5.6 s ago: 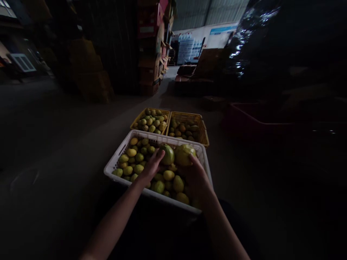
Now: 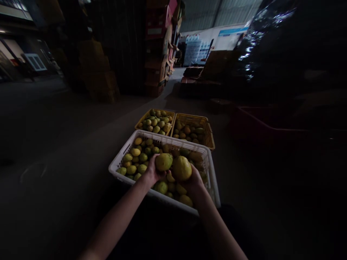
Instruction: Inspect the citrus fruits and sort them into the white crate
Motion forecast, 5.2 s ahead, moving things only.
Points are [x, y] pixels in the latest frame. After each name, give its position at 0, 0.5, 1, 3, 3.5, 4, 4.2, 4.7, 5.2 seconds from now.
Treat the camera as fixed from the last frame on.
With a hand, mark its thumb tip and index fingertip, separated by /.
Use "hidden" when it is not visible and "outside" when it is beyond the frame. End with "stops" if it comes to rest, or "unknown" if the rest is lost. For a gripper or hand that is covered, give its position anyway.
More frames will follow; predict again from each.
green citrus fruit: [164, 162] [161, 158] [160, 180] hidden hidden hidden hidden hidden hidden
large yellow-green citrus fruit: [182, 168] [182, 170] [189, 169] [171, 184] hidden hidden hidden hidden hidden
left hand: [159, 154]/[166, 157] [155, 150]/[164, 151] [162, 170]/[164, 175] [155, 173]/[153, 170] [152, 175]/[150, 172] unknown
right hand: [183, 163]/[179, 160] [184, 162]/[179, 161] [194, 160]/[191, 160] [176, 170]/[168, 175] unknown

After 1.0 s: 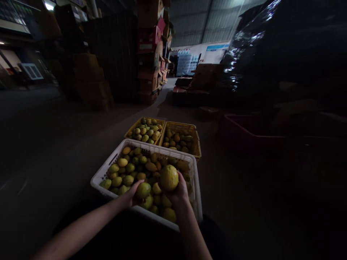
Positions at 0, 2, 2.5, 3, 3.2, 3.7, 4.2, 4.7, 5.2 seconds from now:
large yellow-green citrus fruit: [169, 178] [152, 196] hidden hidden hidden hidden hidden hidden hidden
smooth yellow citrus fruit: hidden hidden hidden hidden hidden hidden hidden [171, 163] [183, 167]
left hand: [145, 180]/[147, 185] [137, 184]/[137, 181] [134, 186]/[133, 183] unknown
right hand: [173, 169]/[170, 169] [158, 180]/[149, 185] unknown

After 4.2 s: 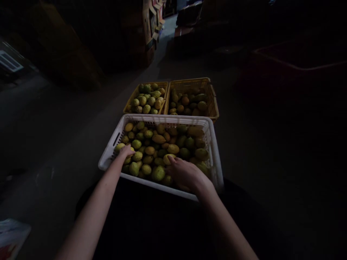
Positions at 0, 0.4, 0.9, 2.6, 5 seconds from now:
smooth yellow citrus fruit: hidden [179, 136] [197, 139] hidden hidden
wrinkled yellow citrus fruit: hidden hidden hidden [134, 138] [164, 152]
left hand: [134, 151]/[131, 147] [153, 124]/[161, 128] [152, 146]/[152, 144] [125, 126]/[140, 119] [159, 143]/[162, 144]
right hand: [167, 169]/[167, 158] [166, 140]/[180, 126] [198, 135]/[202, 134] unknown

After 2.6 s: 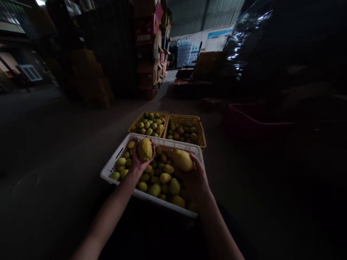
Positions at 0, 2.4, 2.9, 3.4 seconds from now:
wrinkled yellow citrus fruit: [145, 150] [168, 162] [163, 162] [158, 163]
left hand: [141, 140]/[151, 137] [165, 155]/[167, 156] [157, 152]/[161, 152] [151, 151]/[159, 153]

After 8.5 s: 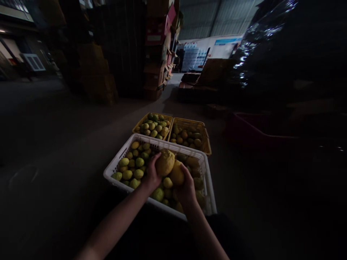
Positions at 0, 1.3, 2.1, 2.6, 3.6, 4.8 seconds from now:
smooth yellow citrus fruit: [177, 173] [182, 168] [178, 170] [176, 170] [180, 168] [181, 167]
right hand: [173, 175]/[178, 165] [179, 174]/[184, 165] [184, 165]/[178, 160] [183, 166]/[178, 160] [184, 169]/[182, 160] [178, 171]/[182, 163]

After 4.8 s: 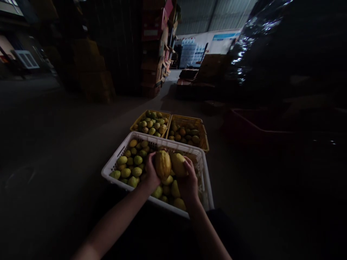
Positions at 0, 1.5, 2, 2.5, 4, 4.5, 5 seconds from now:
smooth yellow citrus fruit: [179, 165] [179, 170] [176, 166] [177, 174] [177, 177] [178, 177] hidden
right hand: [176, 169]/[180, 160] [179, 162]/[178, 157] [175, 173]/[181, 166] [177, 165]/[175, 160] [181, 165]/[178, 166] [181, 166]/[180, 165] unknown

